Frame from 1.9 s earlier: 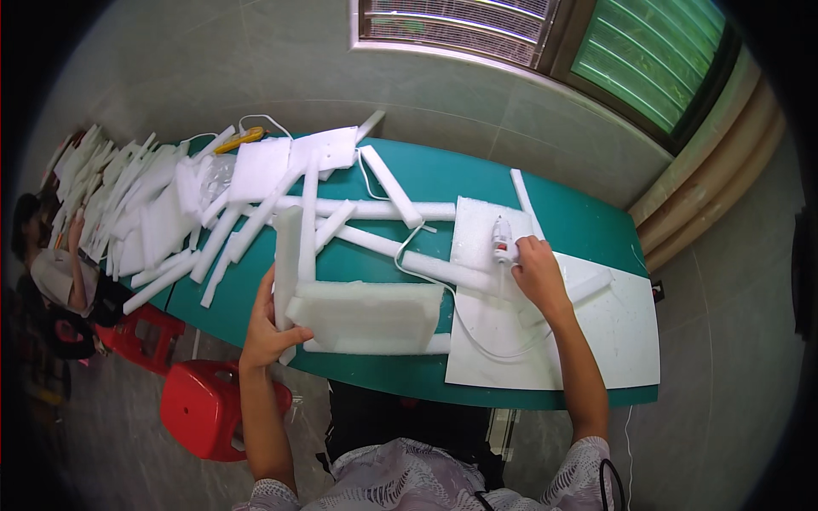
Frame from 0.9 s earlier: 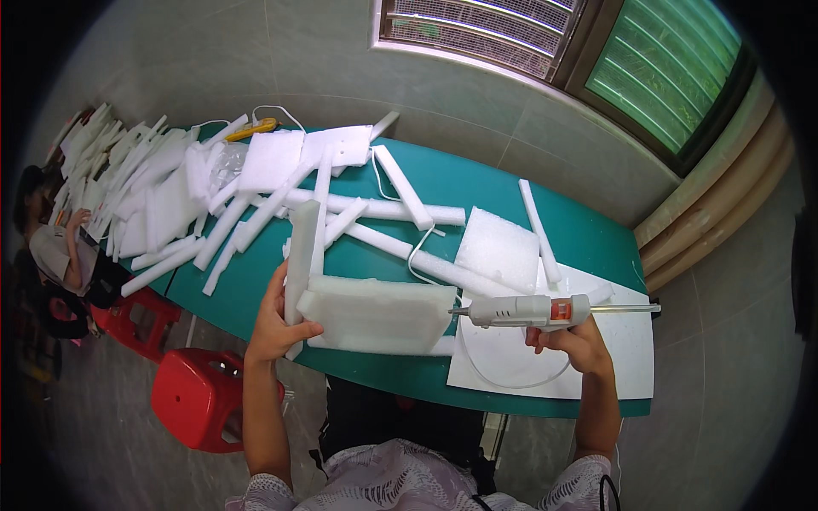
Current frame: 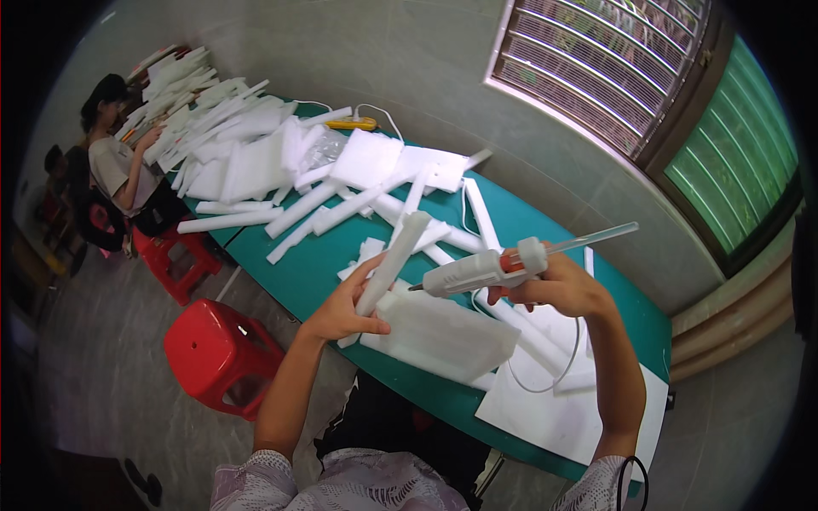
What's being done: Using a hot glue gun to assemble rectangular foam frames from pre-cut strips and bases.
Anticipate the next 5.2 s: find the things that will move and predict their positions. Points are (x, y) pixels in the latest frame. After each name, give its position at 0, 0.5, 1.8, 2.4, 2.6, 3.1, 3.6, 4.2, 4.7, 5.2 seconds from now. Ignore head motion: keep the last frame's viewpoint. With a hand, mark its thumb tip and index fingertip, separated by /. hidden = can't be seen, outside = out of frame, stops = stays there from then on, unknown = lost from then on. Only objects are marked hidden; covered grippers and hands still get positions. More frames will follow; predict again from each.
white hot glue gun: (486, 270) (462, 281) (565, 303) (557, 315) stops
white foam frame base: (445, 337) (448, 337) (436, 335) (432, 333) (440, 335) (436, 337) (445, 352) (432, 352) (429, 351) (442, 352)
flat white foam strip: (392, 263) (398, 262) (383, 259) (379, 256) (387, 260) (429, 274) (490, 330) (473, 329) (454, 322) (459, 325)
left hand: (388, 331)/(384, 254) (394, 331)/(392, 259) (385, 330)/(381, 260) (383, 330)/(377, 257) (383, 334)/(376, 254) (384, 311)/(409, 260) (447, 345)/(490, 324) (404, 352)/(453, 286) (385, 319)/(399, 289) (383, 338)/(398, 298)
right hand: (510, 299)/(493, 283) (483, 307)/(474, 289) (569, 325)/(575, 313) (500, 380)/(544, 326) (478, 368)/(516, 323) (475, 368)/(499, 332) (474, 371)/(492, 342) (476, 374)/(494, 346) (476, 373)/(493, 347) (502, 366)/(534, 327)

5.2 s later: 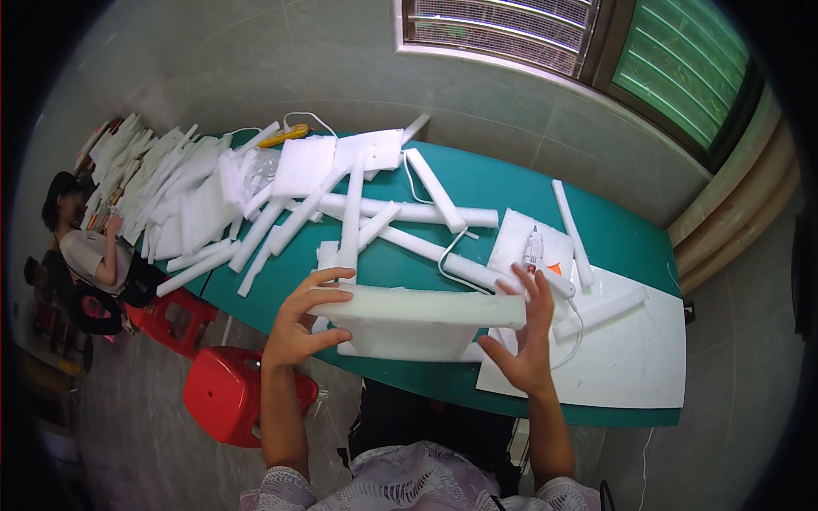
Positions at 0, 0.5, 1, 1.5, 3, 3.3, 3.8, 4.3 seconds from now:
white foam frame base: (409, 339) (406, 340) (406, 340) (407, 341) (433, 317) (441, 314) (444, 311) (471, 282)
flat white foam strip: (419, 307) (414, 307) (410, 306) (412, 307) (444, 258) (455, 253) (460, 249) (503, 226)
left hand: (349, 340)/(349, 298) (350, 339)/(353, 300) (350, 335)/(355, 300) (351, 336)/(356, 301) (353, 291)/(353, 255) (318, 279)/(327, 260) (319, 288)/(326, 273) (325, 295)/(331, 282)
right hand: (479, 337)/(503, 285) (473, 332)/(472, 310) (476, 327)/(475, 307) (473, 335)/(473, 310) (481, 339)/(478, 314) (490, 337)/(487, 315) (495, 334)/(491, 311) (510, 323)/(512, 292)

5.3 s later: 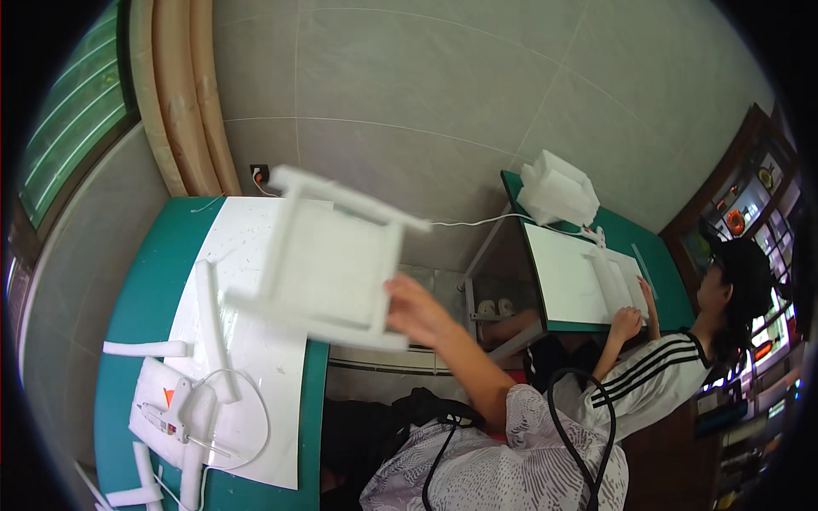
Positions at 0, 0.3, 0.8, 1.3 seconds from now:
white foam frame base: (332, 262) (510, 167) (578, 169) (572, 178)
flat white foam strip: (351, 199) (486, 122) (565, 143) (561, 152)
right hand: (387, 283)/(369, 272) (526, 193)/(519, 188) (588, 169)/(581, 176) (585, 181)/(581, 192)

